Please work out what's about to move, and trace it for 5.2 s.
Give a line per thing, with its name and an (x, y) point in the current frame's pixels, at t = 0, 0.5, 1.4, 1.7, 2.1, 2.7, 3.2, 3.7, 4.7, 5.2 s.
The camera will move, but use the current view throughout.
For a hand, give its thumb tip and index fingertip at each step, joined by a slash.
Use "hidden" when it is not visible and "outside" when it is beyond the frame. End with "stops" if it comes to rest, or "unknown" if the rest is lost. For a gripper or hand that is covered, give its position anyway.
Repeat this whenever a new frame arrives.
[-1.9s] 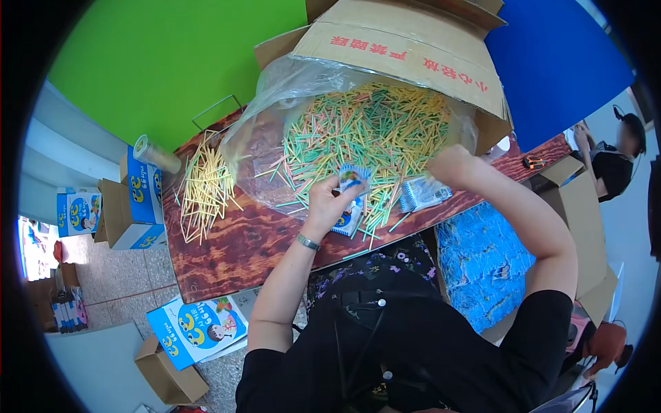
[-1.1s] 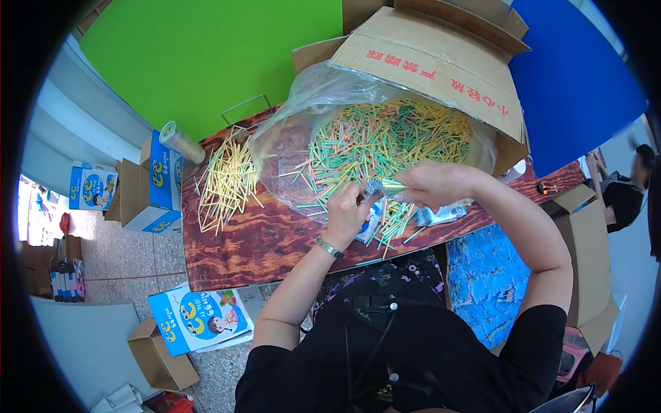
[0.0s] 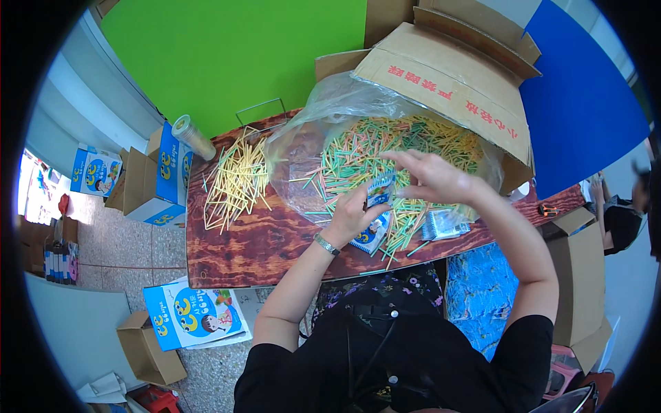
blue candy packet: (379, 191) (319, 185) (303, 177) stops
blue candy packet: (372, 232) (372, 232) (382, 205) (387, 206) (376, 219) (381, 213) (383, 211) (381, 215) (384, 210) (391, 211)
bunch of candy straws: hidden hidden hidden hidden hidden (435, 149) (443, 136) (430, 156) (399, 202) hidden
left hand: (388, 208)/(377, 180) (319, 183)/(320, 184) (372, 215)/(368, 216) (380, 213)/(368, 215) (371, 228)/(357, 231) (376, 222)/(360, 226) (381, 219)/(370, 221) (378, 221)/(368, 223) (385, 216)/(373, 214) (389, 217)/(386, 208)
right hand: (401, 199)/(382, 156) (383, 201)/(383, 186) (386, 205)/(389, 195) (392, 207)/(390, 196) (436, 164)/(433, 157) (438, 160)/(438, 165) (441, 145)/(440, 148) (452, 219)/(455, 218) (420, 204)/(420, 197) (408, 201)/(410, 200)

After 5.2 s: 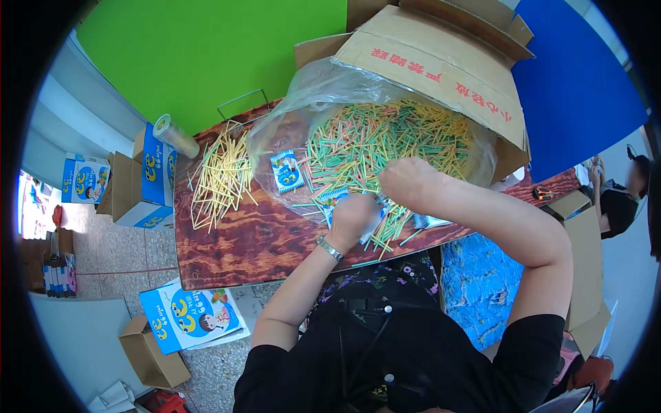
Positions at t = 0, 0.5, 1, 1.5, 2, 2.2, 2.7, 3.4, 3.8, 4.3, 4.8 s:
blue candy packet: (378, 201) (375, 202) (368, 203) (355, 197) (305, 187) (286, 178) stops
blue candy packet: (372, 226) (372, 226) (372, 226) (372, 226) (372, 226) (372, 226) (368, 210) (340, 205) (364, 201) (367, 200) (370, 198)
left hand: (377, 206)/(373, 197) (366, 208)/(360, 204) (362, 206)/(358, 201) (349, 199)/(348, 191) (295, 182)/(299, 180) (278, 170)/(281, 173) (332, 187)/(322, 170) (339, 215)/(336, 214) (359, 208)/(355, 207) (365, 209)/(355, 213) (366, 207)/(360, 205)
right hand: (395, 190)/(398, 189) (448, 164)/(448, 156) (363, 158)/(360, 150) (357, 175)/(345, 155) (367, 186)/(360, 174) (373, 207)/(380, 193) (385, 187)/(386, 182) (415, 154)/(408, 143) (427, 147)/(426, 145) (425, 129)/(424, 123) (419, 128)/(418, 132)

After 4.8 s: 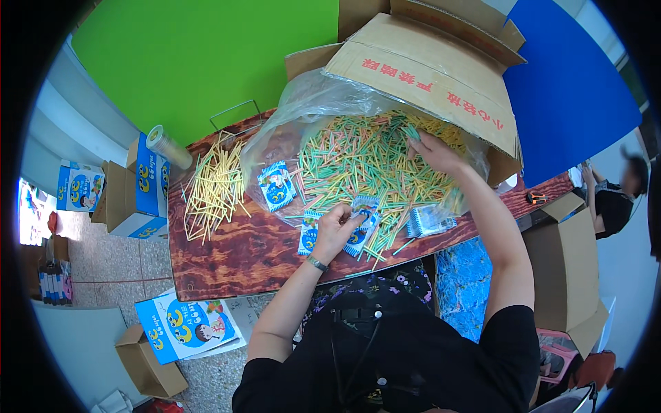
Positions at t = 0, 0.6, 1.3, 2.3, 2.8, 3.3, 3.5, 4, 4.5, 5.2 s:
blue candy packet: (309, 234) (309, 234) (309, 234) (309, 234) (309, 234) (310, 236) (312, 231) (320, 209) (365, 214) (369, 212)
blue candy packet: (362, 210) (358, 198) (361, 200) (348, 185) (320, 190) (274, 193) (278, 186) stops
bunch of candy straws: (411, 134) (370, 182) hidden hidden hidden hidden hidden hidden hidden hidden
left hand: (359, 217)/(353, 216) (359, 210)/(349, 207) (362, 207)/(358, 191) (354, 199)/(347, 182) (315, 201)/(312, 197) (267, 191)/(270, 194) (267, 185)/(266, 185) (324, 225)/(323, 210) (360, 217)/(354, 215) (368, 224)/(355, 223)
right hand: (411, 138)/(410, 142) (389, 188)/(394, 179) (379, 189)/(383, 187) (366, 176)/(352, 165) (329, 187)/(314, 168) (320, 223)/(321, 206) (321, 227)/(322, 210) (326, 214)/(323, 197) (373, 212)/(373, 205) (429, 170)/(426, 165)

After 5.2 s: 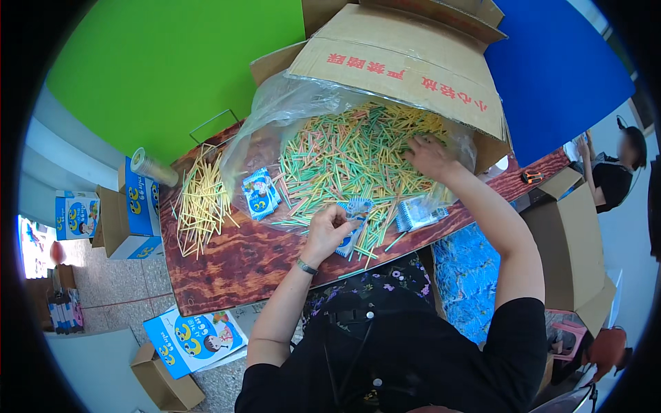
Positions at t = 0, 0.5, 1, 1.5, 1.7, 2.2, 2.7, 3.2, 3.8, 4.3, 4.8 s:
blue candy packet: (354, 212) (350, 211) (349, 208) (348, 204) (346, 207) (353, 202) (337, 194) (260, 195) stops
blue candy packet: (347, 240) (347, 240) (347, 240) (347, 240) (347, 240) (347, 240) (347, 240) (347, 240) (342, 220) (348, 212) (346, 203)
bunch of candy straws: hidden hidden (408, 137) (367, 185) (362, 190) hidden hidden hidden hidden hidden hidden
left hand: (355, 223)/(342, 223) (355, 222)/(342, 225) (353, 220)/(344, 216) (350, 215)/(341, 205) (350, 216)/(342, 205) (353, 209)/(346, 200) (333, 196)/(334, 189) (248, 192)/(249, 191) (341, 217)/(333, 203) (348, 218)/(343, 217) (345, 215)/(337, 214)
right hand: (415, 159)/(412, 155) (419, 138)/(424, 140) (406, 146)/(414, 150) (381, 187)/(383, 178) (379, 181)/(382, 179) (377, 186)/(368, 168) (356, 187)/(355, 180) (352, 218)/(358, 201) (363, 201)/(363, 196) (357, 210)/(359, 200) (407, 177)/(403, 156)

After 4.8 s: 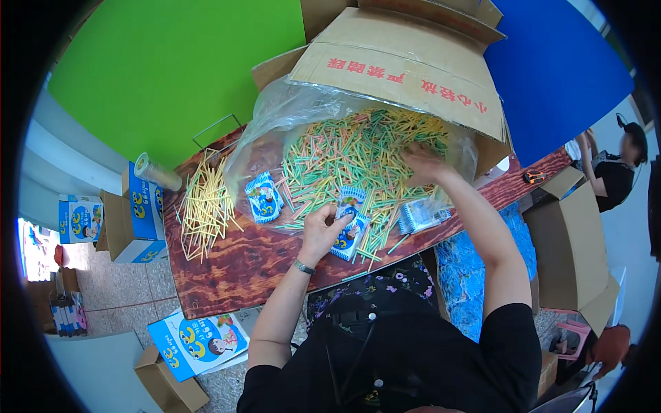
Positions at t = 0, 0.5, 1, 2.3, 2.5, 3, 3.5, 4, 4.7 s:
blue candy packet: (349, 205) (348, 203) (349, 201) (348, 197) (349, 196) (347, 178) (268, 212) stops
blue candy packet: (348, 237) (348, 237) (348, 237) (348, 237) (348, 237) (348, 237) (348, 237) (347, 223) (352, 209)
bunch of candy straws: hidden hidden (403, 142) (372, 179) (367, 183) hidden hidden hidden hidden
left hand: (348, 217)/(341, 217) (349, 215)/(342, 217) (350, 213)/(343, 214) (344, 202)/(339, 200) (347, 200)/(342, 197) (356, 187)/(353, 177) (264, 208)/(272, 209) (302, 207)/(284, 195) (354, 220)/(339, 223)
right hand: (410, 180)/(406, 158) (418, 160)/(409, 152) (405, 152)/(407, 147) (390, 183)/(393, 179) (389, 182)/(392, 179) (372, 173)/(353, 159) (355, 218)/(355, 205) (368, 200)/(363, 193) (401, 163)/(395, 158)

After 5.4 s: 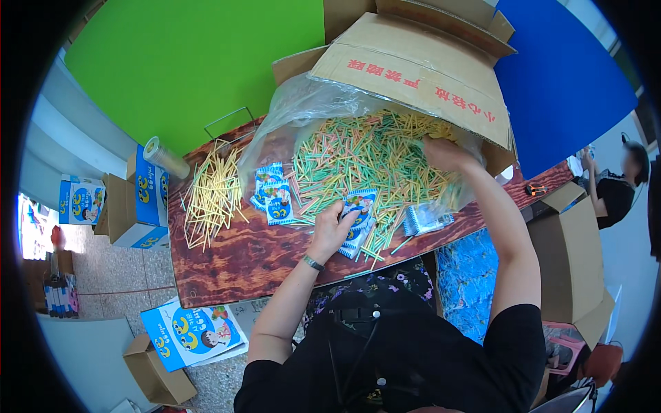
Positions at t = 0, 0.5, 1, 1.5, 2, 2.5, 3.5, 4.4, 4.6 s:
blue candy packet: (358, 204) (354, 204) (353, 202) (356, 195) (357, 206) (362, 185) (280, 201) (285, 202) (285, 202)
blue candy packet: (353, 237) (353, 237) (353, 237) (353, 237) (353, 237) (353, 237) (356, 224) (368, 212) (364, 209)
bunch of candy straws: hidden hidden (425, 142) (381, 171) (373, 191) hidden hidden hidden hidden
left hand: (357, 214)/(344, 217) (356, 212)/(343, 217) (355, 211)/(343, 212) (357, 208)/(347, 203) (359, 208)/(353, 200) (358, 195)/(354, 188) (276, 201)/(272, 200) (362, 209)/(351, 205) (348, 208)/(347, 194)
right hand: (425, 152)/(427, 148) (427, 158)/(427, 151) (430, 151)/(434, 145) (394, 181)/(398, 177) (392, 183)/(391, 181) (391, 175)/(374, 152) (367, 206)/(369, 195) (374, 196)/(375, 187) (380, 192)/(380, 184)

